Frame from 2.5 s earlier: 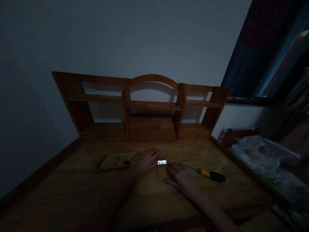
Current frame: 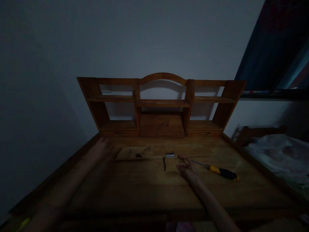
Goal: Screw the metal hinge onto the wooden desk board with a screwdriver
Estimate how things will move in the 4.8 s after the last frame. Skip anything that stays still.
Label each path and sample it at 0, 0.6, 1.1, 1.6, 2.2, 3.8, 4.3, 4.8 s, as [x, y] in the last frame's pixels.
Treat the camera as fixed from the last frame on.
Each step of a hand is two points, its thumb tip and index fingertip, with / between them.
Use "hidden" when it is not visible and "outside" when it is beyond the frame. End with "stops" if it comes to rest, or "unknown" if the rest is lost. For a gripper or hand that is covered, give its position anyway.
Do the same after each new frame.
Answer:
yellow and black screwdriver: [215, 169] [215, 169] [215, 169] [215, 169] [215, 169] [215, 169] [214, 169] [212, 134]
small metal screw: hidden hidden [162, 145] [168, 153] [168, 153] hidden hidden hidden

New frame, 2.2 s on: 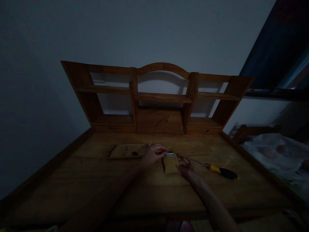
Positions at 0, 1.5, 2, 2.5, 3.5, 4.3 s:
yellow and black screwdriver: [215, 169] [215, 169] [214, 168] [219, 134] [175, 132] [175, 134]

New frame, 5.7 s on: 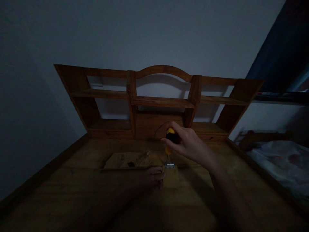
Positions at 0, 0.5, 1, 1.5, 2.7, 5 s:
right hand: [165, 141]/[168, 134] [171, 135]/[170, 130] [175, 135]/[174, 130] [173, 137]/[171, 131] [174, 137]/[171, 131] [171, 138]/[166, 126]

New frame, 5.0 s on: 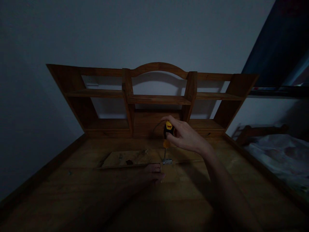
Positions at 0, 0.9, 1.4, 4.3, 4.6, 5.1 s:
right hand: [166, 134]/[161, 123] [164, 130]/[168, 127] [168, 132]/[164, 126] [166, 132]/[165, 126] [167, 132]/[162, 126] [167, 134]/[160, 125]

